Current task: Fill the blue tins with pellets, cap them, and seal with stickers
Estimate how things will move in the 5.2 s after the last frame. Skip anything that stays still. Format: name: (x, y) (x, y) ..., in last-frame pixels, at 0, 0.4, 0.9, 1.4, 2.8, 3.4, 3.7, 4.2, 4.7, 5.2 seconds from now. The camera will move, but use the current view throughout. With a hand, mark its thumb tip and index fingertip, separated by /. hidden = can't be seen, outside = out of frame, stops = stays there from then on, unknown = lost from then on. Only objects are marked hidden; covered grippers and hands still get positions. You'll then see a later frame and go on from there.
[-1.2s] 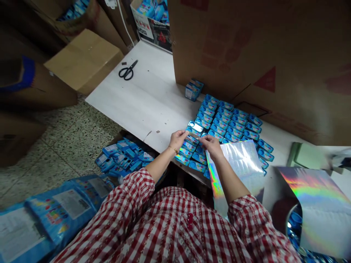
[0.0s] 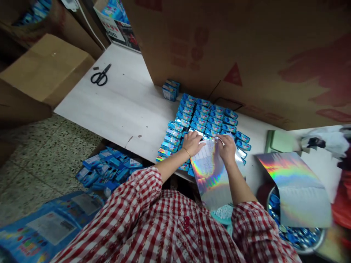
holographic sticker sheet: (215, 172) (220, 171) (222, 172) (218, 170) (217, 165) (217, 169) (219, 169) (222, 174) (216, 172) (218, 163)
left hand: (204, 142)/(202, 140) (206, 140)/(205, 142) (205, 141)/(203, 142) (204, 140)/(202, 142) (168, 122)/(167, 118) (197, 134)/(198, 132) (207, 140)/(206, 142) (207, 140)/(205, 142) (206, 140)/(206, 141) (201, 133)/(205, 135)
right hand: (217, 139)/(214, 135) (211, 142)/(207, 139) (221, 146)/(217, 146) (211, 146)/(207, 144) (178, 125)/(178, 127) (210, 138)/(206, 132) (211, 142)/(207, 137) (217, 146)/(213, 145) (212, 144)/(208, 143) (220, 140)/(219, 142)

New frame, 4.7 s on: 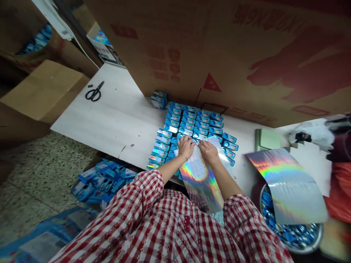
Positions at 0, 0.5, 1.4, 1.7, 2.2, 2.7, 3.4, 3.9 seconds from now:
holographic sticker sheet: (204, 174) (200, 165) (200, 165) (200, 165) (201, 170) (204, 171) stops
holographic sticker strip: hidden (197, 143) (168, 127) (169, 127) hidden hidden hidden hidden
left hand: (195, 144)/(195, 145) (187, 138)/(191, 139) (164, 126)/(163, 122) (161, 123)/(162, 121) (201, 144)/(199, 143) (200, 140)/(198, 143) (200, 142)/(201, 145) (198, 140)/(199, 142)
right hand: (200, 147)/(198, 146) (204, 142)/(204, 145) (173, 127)/(174, 129) (175, 132)/(171, 128) (208, 142)/(205, 138) (204, 146)/(201, 142) (204, 142)/(200, 142) (211, 145)/(209, 147)

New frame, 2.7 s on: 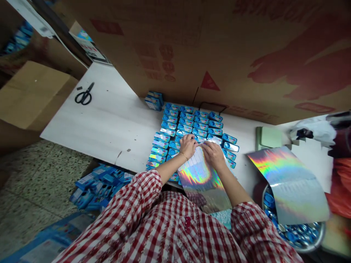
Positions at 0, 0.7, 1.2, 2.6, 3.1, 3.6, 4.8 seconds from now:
holographic sticker sheet: (204, 178) (205, 178) (205, 175) (205, 166) (201, 173) (201, 173) (197, 164)
left hand: (198, 143)/(197, 146) (199, 145)/(200, 148) (197, 143)/(197, 145) (162, 124)/(161, 119) (187, 133)/(187, 132) (198, 139)/(196, 142) (172, 131)/(171, 126)
right hand: (203, 149)/(200, 145) (203, 145)/(199, 145) (210, 150)/(208, 151) (172, 125)/(173, 124) (203, 135)/(200, 131) (202, 144)/(198, 140) (181, 129)/(184, 132)

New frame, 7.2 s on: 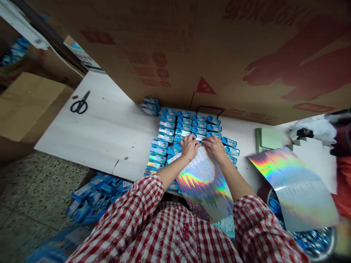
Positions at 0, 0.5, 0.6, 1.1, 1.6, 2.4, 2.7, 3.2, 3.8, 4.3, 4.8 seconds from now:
holographic sticker sheet: (204, 183) (205, 183) (204, 183) (206, 182) (205, 172) (205, 172) (205, 172) (218, 179) (222, 187) (222, 187) (218, 185)
holographic sticker strip: hidden hidden hidden (211, 145) (196, 140) (172, 118) (172, 119) hidden hidden hidden hidden
left hand: (201, 143)/(198, 147) (200, 143)/(199, 146) (200, 143)/(199, 146) (201, 144)/(199, 146) (190, 140)/(189, 136) (168, 117)/(166, 113) (168, 119)/(170, 116) (209, 145)/(206, 142) (212, 146)/(212, 148) (218, 148)/(217, 148) (216, 147)/(215, 148)
right hand: (203, 145)/(201, 141) (208, 148)/(205, 143) (206, 146)/(202, 141) (214, 151)/(213, 151) (201, 138)/(202, 141) (178, 117)/(178, 120) (178, 121)/(176, 119) (228, 143)/(222, 139) (219, 147)/(216, 142) (222, 147)/(219, 146) (225, 155)/(219, 152)

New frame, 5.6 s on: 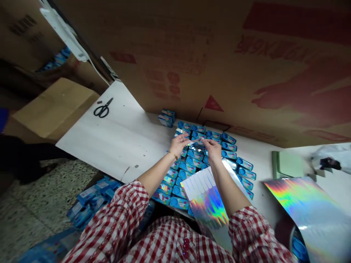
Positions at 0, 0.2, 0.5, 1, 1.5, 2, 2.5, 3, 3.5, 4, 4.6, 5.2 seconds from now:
holographic sticker sheet: (215, 201) (215, 201) (215, 201) (215, 201) (215, 201) (215, 201) (215, 201) (215, 201) (215, 201) (226, 213) (223, 206) (221, 199)
row of blue tins: (182, 137) (182, 137) (182, 137) (182, 137) (179, 140) (169, 137) (165, 136) stops
short row of blue tins: (167, 183) (167, 183) (167, 183) (167, 183) (167, 183) (167, 183) (162, 180) (159, 176) (144, 166) (145, 169) stops
holographic sticker strip: (195, 141) (183, 129) (182, 124) (182, 124) hidden hidden hidden hidden hidden hidden hidden hidden
left hand: (191, 141)/(189, 135) (178, 128)/(177, 122) (177, 121)/(180, 115) (177, 122)/(181, 118) (188, 143)/(188, 132) (176, 136)/(178, 128) (171, 166)/(172, 154) (172, 201)/(168, 177) (160, 184)/(157, 167) (223, 166)/(218, 161) (223, 162)/(221, 163) (212, 198)/(209, 183)
right hand: (203, 138)/(203, 140) (191, 127)/(190, 129) (190, 124)/(189, 127) (187, 127)/(186, 125) (195, 139)/(195, 134) (180, 161)/(182, 153) (159, 188)/(167, 167) (167, 173)/(168, 157) (168, 168)/(168, 157) (233, 166)/(230, 162) (231, 171)/(226, 166) (225, 207)/(223, 205)

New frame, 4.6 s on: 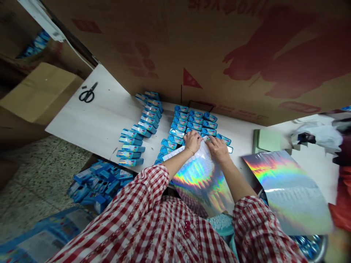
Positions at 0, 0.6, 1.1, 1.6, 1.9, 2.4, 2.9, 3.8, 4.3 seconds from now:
holographic sticker sheet: (200, 175) (201, 171) (201, 171) (201, 171) (201, 171) (201, 171) (198, 172) (197, 168) (210, 209)
holographic sticker strip: hidden (186, 171) (144, 184) (152, 175) (156, 173) (158, 175) hidden hidden hidden
left hand: (203, 138)/(201, 139) (184, 164)/(185, 154) (142, 172)/(146, 171) (150, 172)/(150, 167) (152, 171)/(153, 166) (151, 175)/(155, 169) (175, 175)/(170, 162) (166, 171)/(166, 154) (162, 237)/(171, 247)
right hand: (210, 145)/(206, 141) (193, 169)/(194, 170) (149, 187)/(152, 188) (158, 174)/(160, 176) (160, 174)/(162, 175) (178, 176)/(178, 168) (209, 154)/(212, 155) (230, 185)/(237, 164) (181, 242)/(179, 219)

